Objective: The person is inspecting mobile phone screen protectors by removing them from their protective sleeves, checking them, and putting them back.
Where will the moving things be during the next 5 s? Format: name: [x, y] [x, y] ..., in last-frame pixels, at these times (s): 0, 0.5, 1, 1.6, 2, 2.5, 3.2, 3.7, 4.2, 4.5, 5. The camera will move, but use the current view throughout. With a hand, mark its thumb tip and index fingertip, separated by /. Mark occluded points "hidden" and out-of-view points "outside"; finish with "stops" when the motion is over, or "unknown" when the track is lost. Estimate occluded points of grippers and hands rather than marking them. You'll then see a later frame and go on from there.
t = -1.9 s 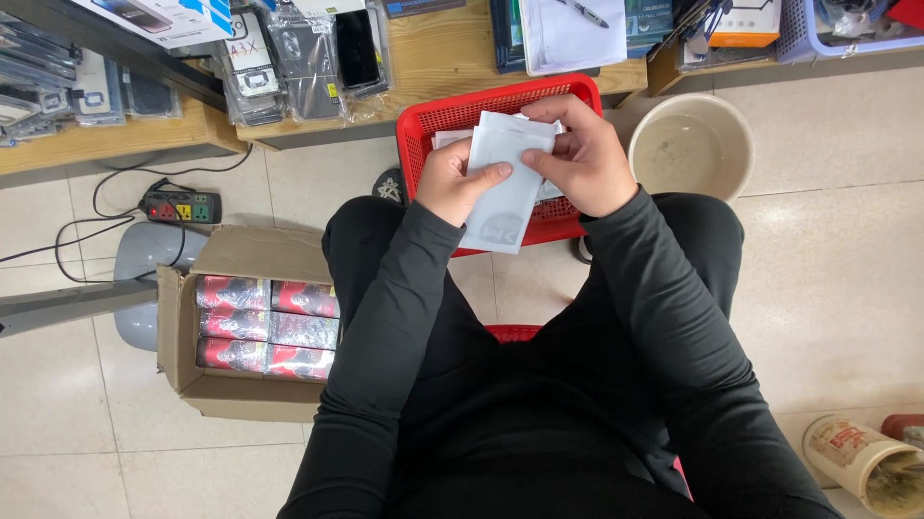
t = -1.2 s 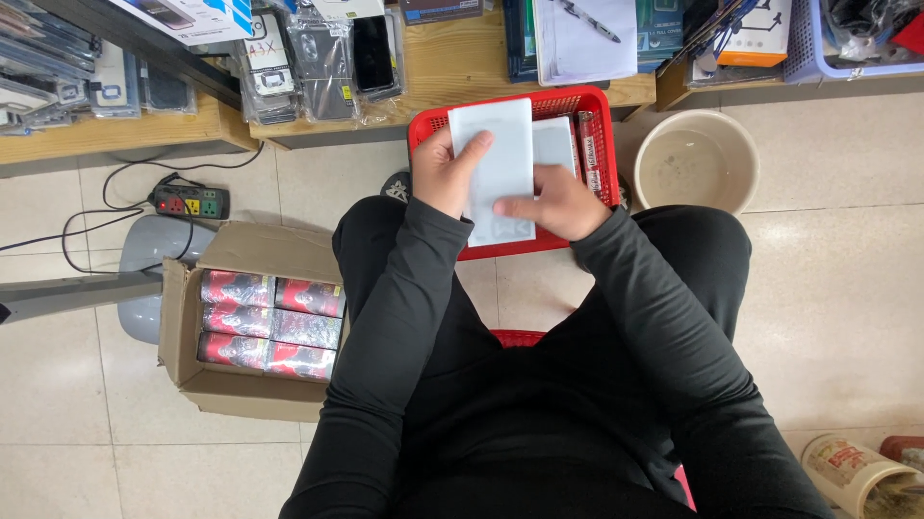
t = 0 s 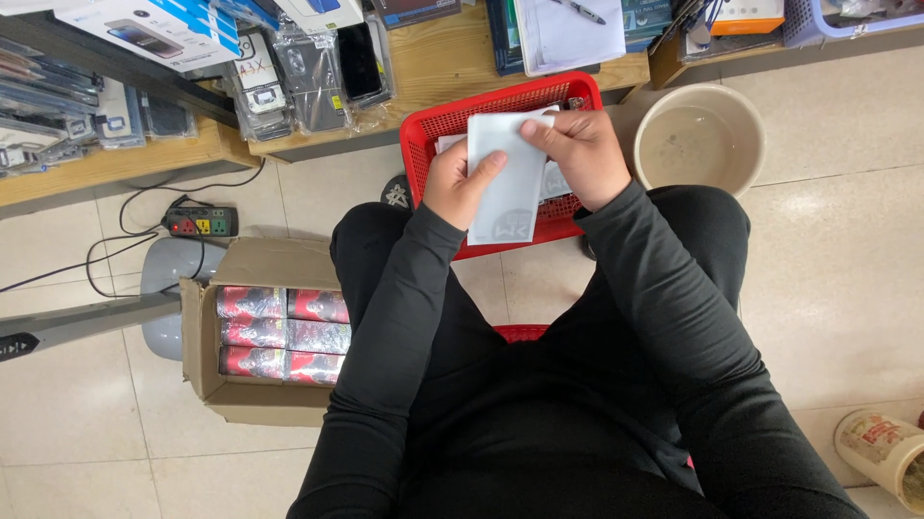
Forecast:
white sleeve with screen protector: [507, 176] [488, 176] [482, 166] [460, 171] [454, 157] [454, 157] [453, 175] stops
white protective sleeve: [554, 174] [554, 174] [554, 174] [554, 174] [554, 174] [554, 174] [554, 174] [554, 174] [539, 154] [534, 159] [469, 274]
left hand: [511, 147]/[500, 167] [469, 120]/[473, 141] [399, 115]/[406, 110] [570, 234]/[568, 212] [569, 248]/[573, 221] [562, 245]/[563, 219] [549, 239]/[546, 210] [512, 227]/[505, 205] [516, 243]/[511, 221] [478, 193]/[459, 170] [435, 222]/[510, 218]
right hand: [522, 123]/[522, 147] [500, 145]/[511, 167] [499, 175]/[526, 186] [470, 184]/[480, 192] [437, 186]/[469, 143] [445, 192]/[465, 157] [460, 171]/[476, 147] [517, 181]/[553, 155] [545, 169]/[568, 153] [529, 160]/[545, 152] [482, 266]/[479, 288]

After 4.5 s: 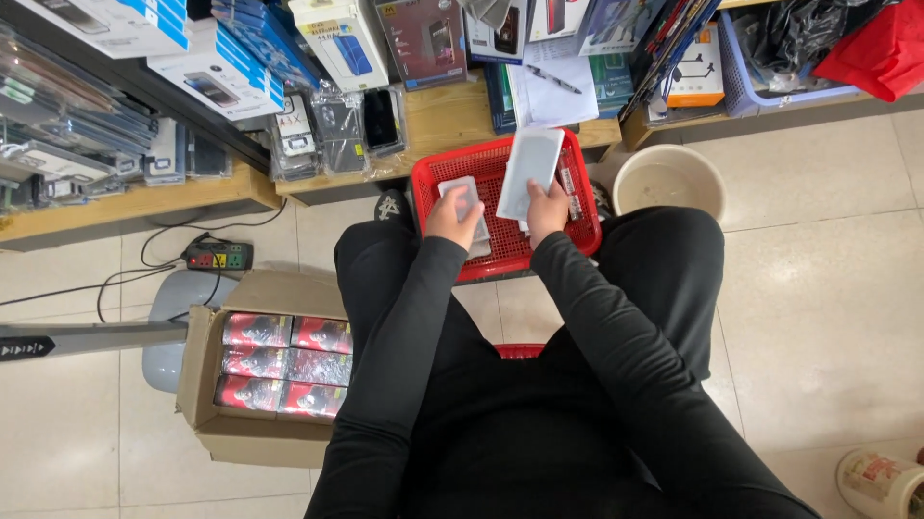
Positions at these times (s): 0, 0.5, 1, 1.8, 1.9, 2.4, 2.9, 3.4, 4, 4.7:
white protective sleeve: [530, 174] [481, 236] [481, 208] [468, 198] [468, 197] [476, 205] [541, 269] [528, 267] [514, 244] [463, 211]
black screen protector with eagle logo: hidden hidden hidden [460, 130] [457, 127] [470, 132] [570, 204] [561, 203] [518, 237] [474, 203]
left hand: [482, 205]/[466, 189] [452, 195]/[513, 196] [451, 175]/[522, 176] [430, 160]/[502, 171] [433, 163]/[503, 170] [444, 173]/[510, 186] [532, 236]/[584, 282] [513, 213]/[577, 242] [487, 193]/[549, 220] [433, 178]/[491, 174]
right hand: [526, 178]/[539, 175] [488, 240]/[485, 265] [489, 228]/[490, 249] [488, 247]/[485, 237] [489, 243]/[485, 237] [537, 188]/[527, 201] [624, 169]/[567, 145] [619, 153]/[568, 144] [559, 179]/[520, 166] [483, 263]/[458, 221]

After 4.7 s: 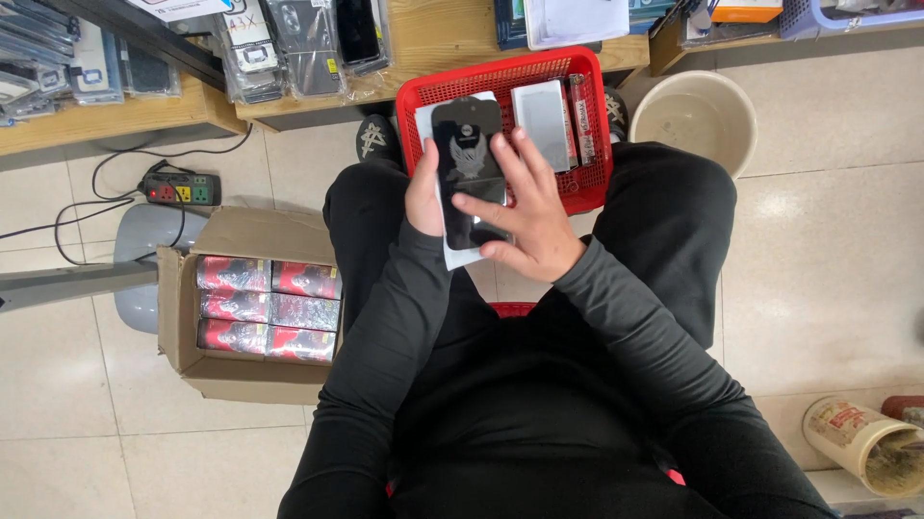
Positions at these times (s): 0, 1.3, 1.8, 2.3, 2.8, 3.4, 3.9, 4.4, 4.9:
white protective sleeve: [459, 185] [455, 179] [486, 206] [472, 186] [473, 194] [485, 209] [487, 202] [434, 172] [432, 171]
black screen protector with eagle logo: [472, 172] [463, 170] [498, 198] [477, 175] [483, 186] [499, 204] [498, 195] [441, 163] [437, 163]
left hand: [422, 138]/[496, 135] [421, 134]/[488, 130] [465, 161]/[511, 156] [440, 143]/[500, 138] [433, 132]/[486, 147] [475, 165]/[516, 155] [463, 169]/[495, 148] [395, 130]/[463, 125] [388, 132]/[468, 129]
right hand: [483, 258]/[453, 202] [485, 270]/[454, 211] [520, 212]/[495, 152] [486, 258]/[462, 192] [479, 248]/[448, 195] [525, 196]/[524, 126] [498, 222]/[481, 157] [452, 294]/[416, 245] [456, 288]/[421, 239]

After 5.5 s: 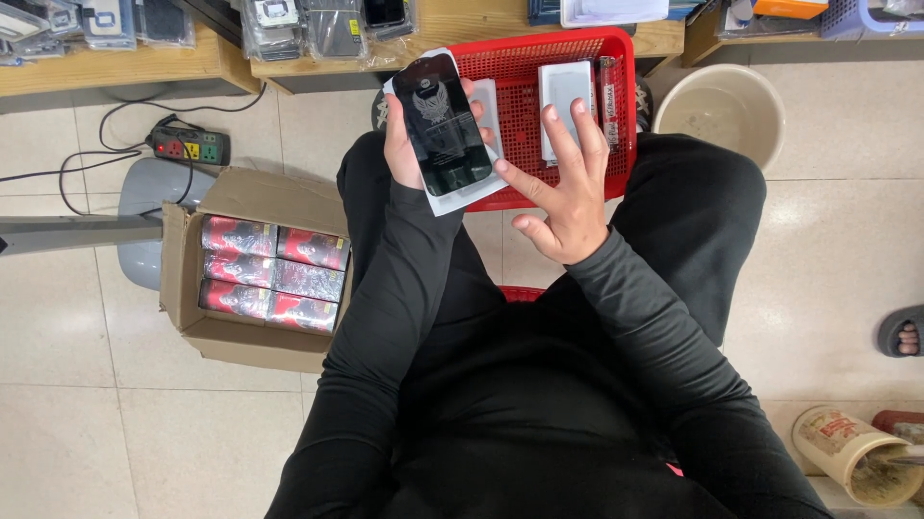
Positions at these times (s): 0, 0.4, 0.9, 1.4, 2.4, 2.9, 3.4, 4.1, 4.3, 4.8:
white protective sleeve: [445, 134] [454, 139] [457, 137] [452, 132] [496, 170] [471, 153] [520, 187] [487, 157] [510, 172] [502, 170]
black screen protector with eagle logo: [442, 124] [458, 128] [457, 125] [451, 123] [519, 163] [493, 130] [533, 211] [505, 144] [529, 175] [513, 157]
left hand: [390, 96]/[469, 87] [408, 98]/[470, 87] [407, 96]/[471, 76] [401, 95]/[487, 85] [498, 126]/[552, 130] [484, 104]/[492, 64] [559, 175]/[566, 117] [499, 110]/[505, 76] [526, 132]/[539, 92] [494, 112]/[524, 73]
right hand: [516, 222]/[498, 160] [490, 253]/[462, 196] [504, 235]/[478, 184] [527, 207]/[495, 166] [586, 159]/[569, 103] [509, 234]/[480, 195] [585, 171]/[558, 117] [529, 219]/[499, 172] [554, 187]/[529, 139] [551, 189]/[549, 120]

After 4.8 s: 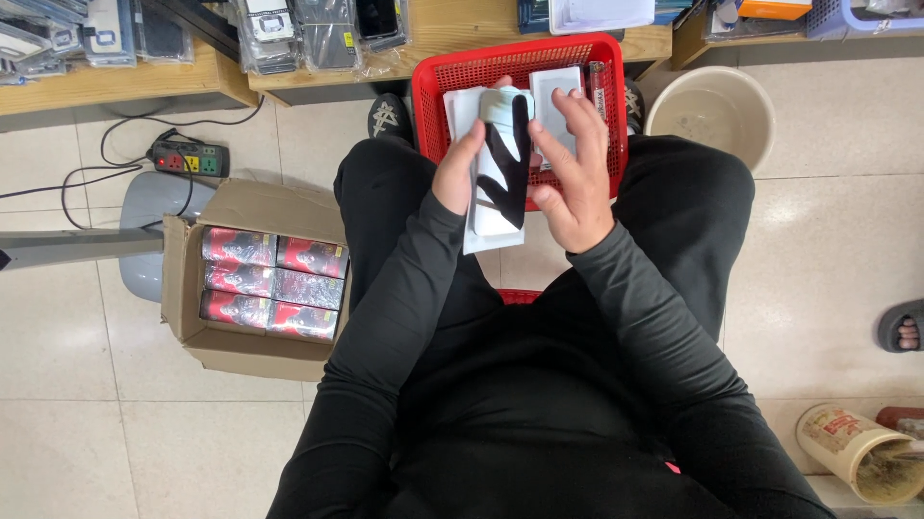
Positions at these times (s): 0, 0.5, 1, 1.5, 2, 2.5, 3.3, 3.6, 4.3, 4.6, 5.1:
white protective sleeve: [492, 174] [464, 168] [496, 194] [489, 173] [492, 190] [498, 197] [513, 173] [525, 166] [523, 156] [531, 156] [500, 163]
black screen protector with eagle logo: [502, 161] [481, 149] [518, 191] [502, 165] [510, 183] [522, 191] [534, 156] [552, 153] [546, 159] [557, 161] [585, 162]
left hand: [482, 118]/[510, 80] [435, 104]/[515, 105] [496, 142]/[551, 150] [476, 119]/[533, 129] [490, 138]/[519, 135] [473, 138]/[530, 136] [535, 180]/[534, 101] [541, 192]/[535, 102] [552, 183]/[521, 94] [560, 192]/[529, 100] [520, 148]/[494, 85]
right hand: [538, 191]/[534, 124] [476, 258]/[444, 212] [554, 188]/[530, 129] [508, 235]/[489, 172] [514, 217]/[495, 155] [554, 178]/[561, 109] [572, 176]/[556, 112] [583, 158]/[561, 112] [576, 173]/[557, 115] [557, 175]/[542, 115] [651, 106]/[562, 99]

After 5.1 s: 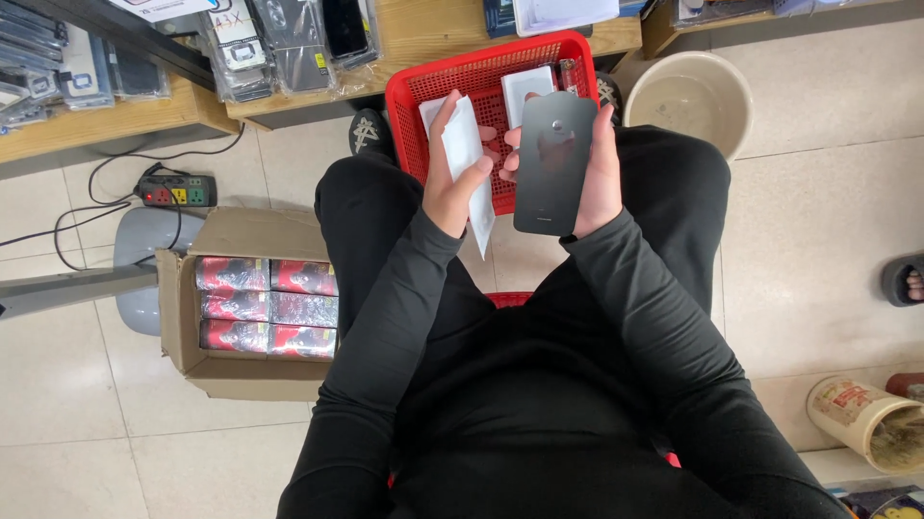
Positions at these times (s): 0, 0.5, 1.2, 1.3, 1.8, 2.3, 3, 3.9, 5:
left hand: [488, 156]/[457, 97] [509, 165]/[479, 99] [504, 155]/[479, 104] [505, 155]/[480, 105] stops
right hand: [609, 105]/[524, 105] [605, 119]/[526, 111] [600, 112]/[526, 106] [600, 110]/[525, 105] [594, 111]/[520, 109] [595, 112]/[524, 107] [595, 115]/[523, 111] [598, 121]/[530, 111] [593, 112]/[523, 108]

